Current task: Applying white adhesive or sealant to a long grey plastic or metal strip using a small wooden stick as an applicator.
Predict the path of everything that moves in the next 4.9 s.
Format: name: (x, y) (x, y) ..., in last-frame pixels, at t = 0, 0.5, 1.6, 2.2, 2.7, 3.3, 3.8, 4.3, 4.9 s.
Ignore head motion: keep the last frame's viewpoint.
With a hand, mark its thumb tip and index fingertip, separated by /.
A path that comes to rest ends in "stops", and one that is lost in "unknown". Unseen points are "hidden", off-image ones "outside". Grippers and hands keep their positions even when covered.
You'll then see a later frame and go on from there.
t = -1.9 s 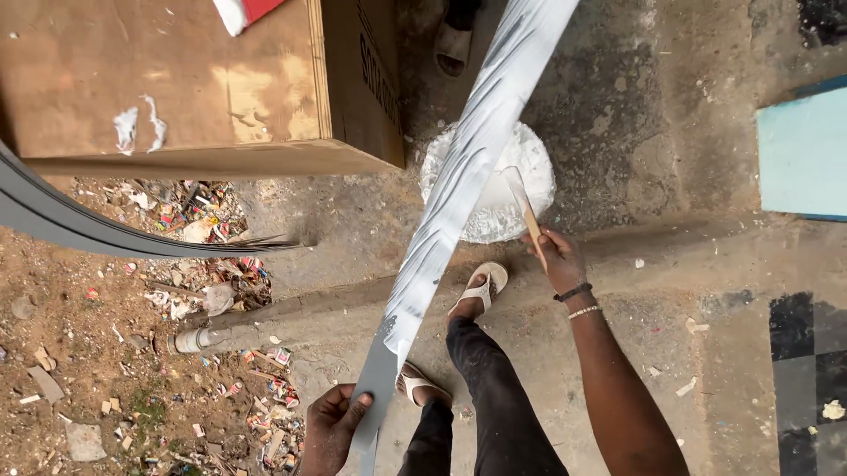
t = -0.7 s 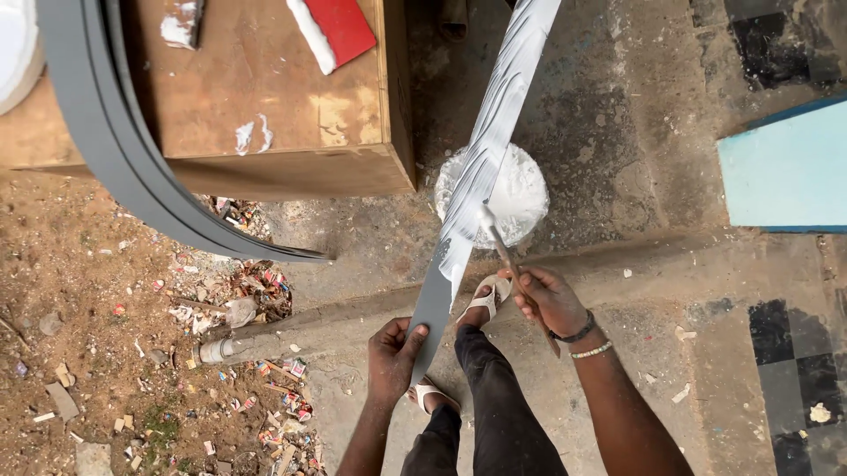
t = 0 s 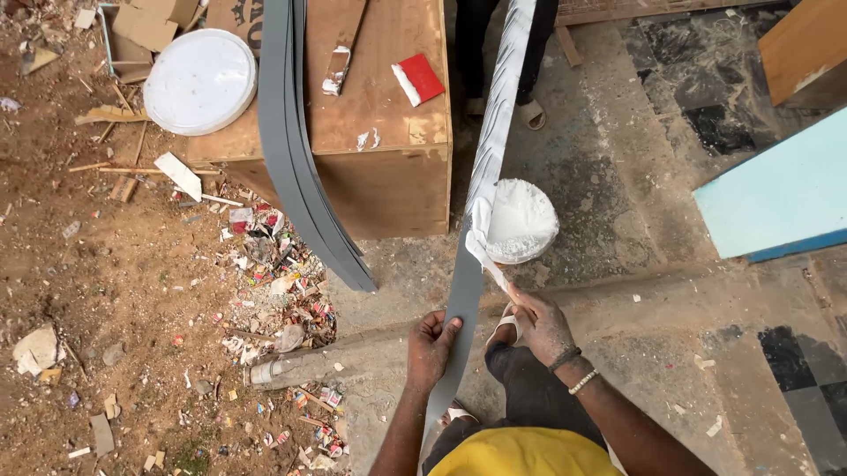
long grey strip coated with adhesive: (479, 205) (480, 234) (520, 224) (498, 250) (495, 269) (512, 309) (528, 310) (489, 314) (477, 318)
small wooden applicator stick: (504, 284) (529, 326) (546, 331) (488, 292) (547, 264) (531, 387) (571, 293) (520, 410) (473, 369)
left hand: (457, 321)/(457, 318) (457, 325)/(456, 319) (475, 357)/(474, 353) (455, 368)/(456, 364) (444, 388)/(447, 383) (486, 421)/(486, 407) (499, 438)/(497, 429) (457, 414)/(458, 405) (443, 427)/(444, 415)
right hand: (515, 310)/(512, 284) (523, 300)/(510, 305) (574, 345)/(559, 329) (505, 322)/(495, 294) (557, 299)/(553, 273) (551, 416)/(538, 388) (588, 313)/(580, 290) (544, 436)/(532, 411) (499, 399)/(484, 375)

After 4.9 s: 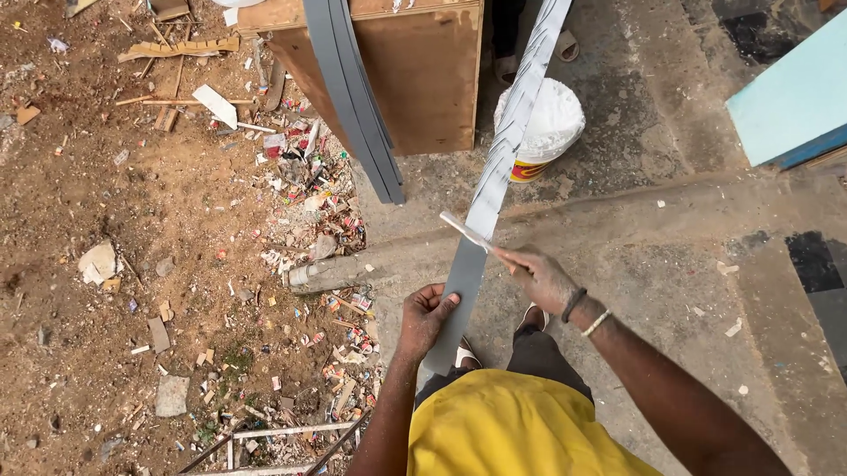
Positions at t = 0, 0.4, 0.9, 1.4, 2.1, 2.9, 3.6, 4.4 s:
long grey strip coated with adhesive: (490, 194) (489, 199) (483, 206) (486, 202) (478, 210) (480, 203) (509, 145) (512, 133)
small wooden applicator stick: (486, 245) (515, 292) (470, 269) (521, 245) (485, 260) (478, 263) (563, 164) (560, 154)
left hand: (455, 298)/(457, 291) (449, 298)/(451, 291) (448, 306)/(450, 298) (439, 320)/(438, 316) (441, 309)/(442, 299) (441, 290)/(447, 284) (452, 254)/(454, 253) (457, 222)/(451, 223)
right hand: (510, 271)/(496, 250) (537, 319)/(528, 301) (496, 290)/(483, 268) (540, 271)/(531, 251) (504, 291)/(493, 261) (503, 293)/(487, 268) (572, 170)/(564, 166) (568, 167)/(570, 163)

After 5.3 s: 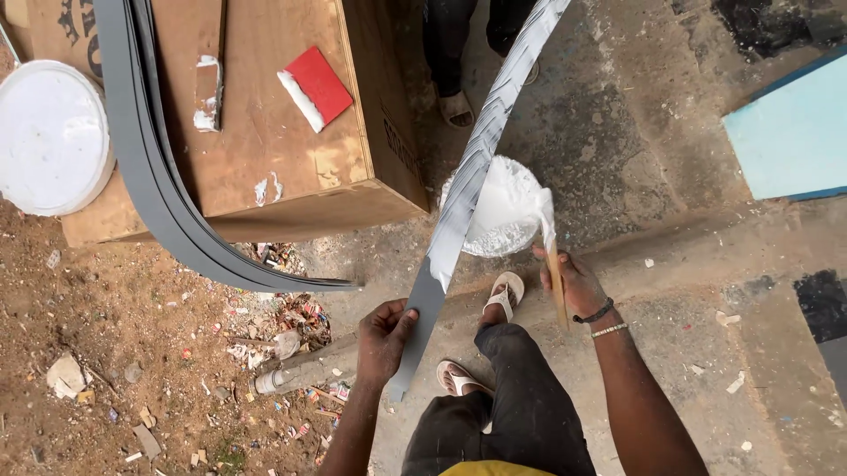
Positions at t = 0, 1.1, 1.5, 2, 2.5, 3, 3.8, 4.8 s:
long grey strip coated with adhesive: (462, 198) (485, 282) (500, 337) (537, 376) (533, 405) (471, 401) (472, 407) (498, 389)
small wooden applicator stick: (553, 264) (501, 373) (520, 445) (553, 458) (592, 395) (495, 462) outside outside
left hand: (412, 313)/(414, 305) (431, 408)/(431, 396) (459, 446)/(460, 433) outside/(492, 471) outside outside outside outside
right hand: (562, 256)/(536, 252) (514, 407)/(508, 379) outside/(534, 443) outside/(563, 468) (620, 440)/(611, 401) outside/(509, 461) outside outside

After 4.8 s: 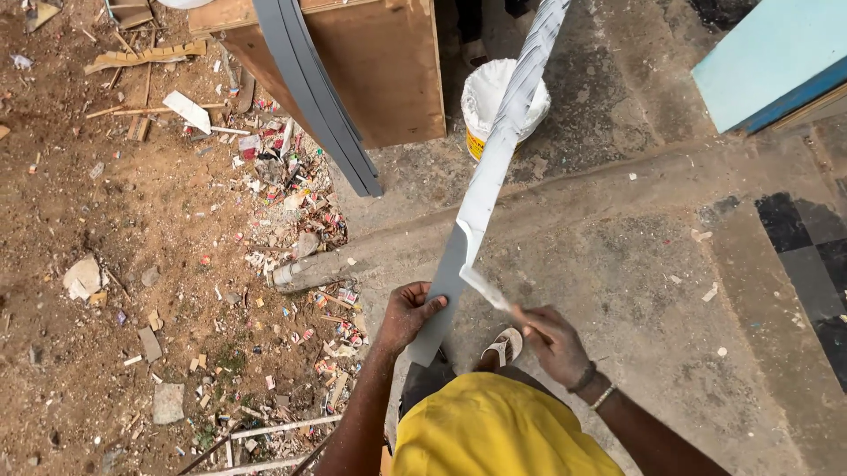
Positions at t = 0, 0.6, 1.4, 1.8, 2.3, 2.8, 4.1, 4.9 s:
long grey strip coated with adhesive: (486, 182) (482, 207) (452, 231) (461, 217) (444, 225) (464, 236) (497, 281) (462, 290)
small wooden applicator stick: (503, 304) (477, 261) (443, 280) (485, 266) (444, 296) (501, 260) (514, 381) (478, 359)
left hand: (443, 300)/(444, 296) (448, 319)/(449, 314) (412, 337)/(415, 329) (405, 338)/(409, 335) (403, 333)/(410, 321) (417, 347)/(421, 338) (456, 382)/(459, 368) (432, 374)/(437, 365)
right hand: (527, 330)/(518, 309) (498, 296)/(484, 273) (465, 317)/(454, 293) (501, 298)/(497, 276) (457, 328)/(458, 306) (512, 284)/(510, 264) (530, 411)/(523, 383) (494, 394)/(488, 368)

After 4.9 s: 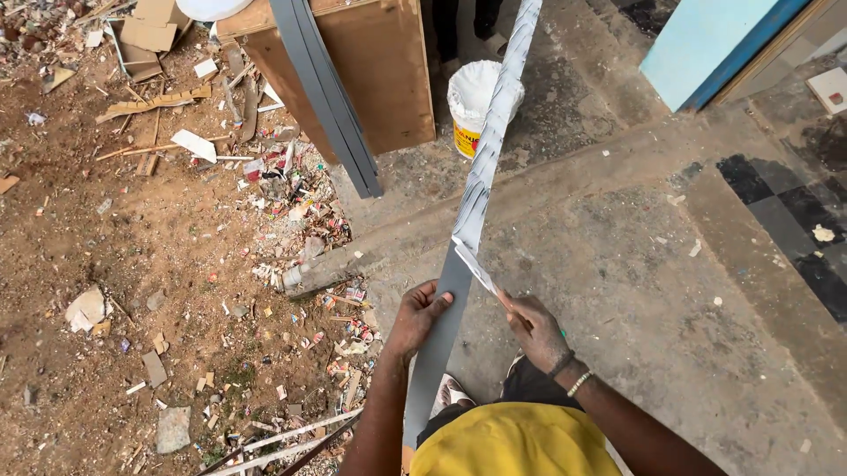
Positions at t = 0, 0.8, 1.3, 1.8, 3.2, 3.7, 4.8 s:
long grey strip coated with adhesive: (471, 214) (468, 232) (463, 239) (443, 240) (449, 236) (442, 236) (432, 92)
small wooden applicator stick: (492, 287) (480, 284) (483, 253) (483, 312) (455, 281) (494, 253) (461, 185)
left hand: (451, 296)/(455, 292) (449, 302)/(454, 289) (442, 325)/(446, 324) (430, 304)/(435, 295) (425, 318)/(432, 297) (428, 294)/(428, 280) (421, 177)/(427, 165)
right hand: (511, 318)/(503, 293) (499, 312)/(487, 288) (499, 268)/(494, 253) (503, 334)/(496, 310) (472, 308)/(461, 290) (516, 273)/(505, 258) (449, 196)/(447, 197)

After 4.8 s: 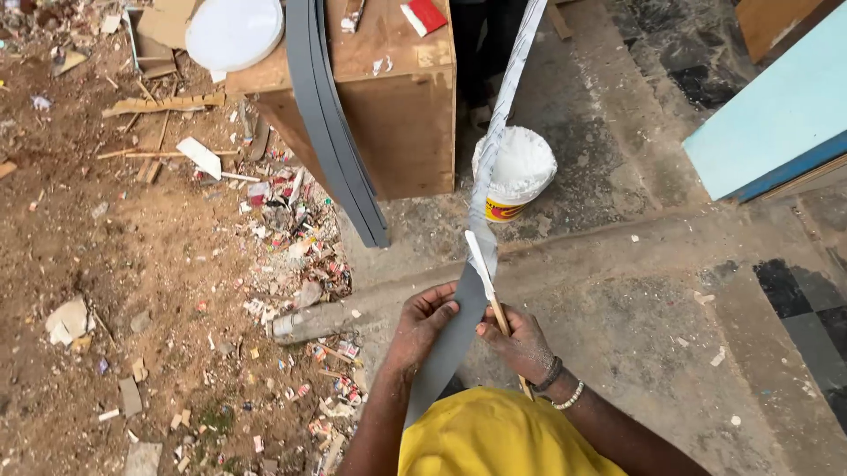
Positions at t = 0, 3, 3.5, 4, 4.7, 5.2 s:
long grey strip coated with adhesive: (479, 209) hidden (449, 235) (480, 263) (513, 308) (448, 352)
small wooden applicator stick: (496, 309) (546, 162) (486, 280) (530, 349) (548, 324) (475, 397)
right hand: (482, 324)/(478, 318) (552, 151)/(535, 162) (503, 290)/(497, 303) (550, 361)/(544, 365) (573, 345)/(553, 329) (494, 436)/(486, 401)

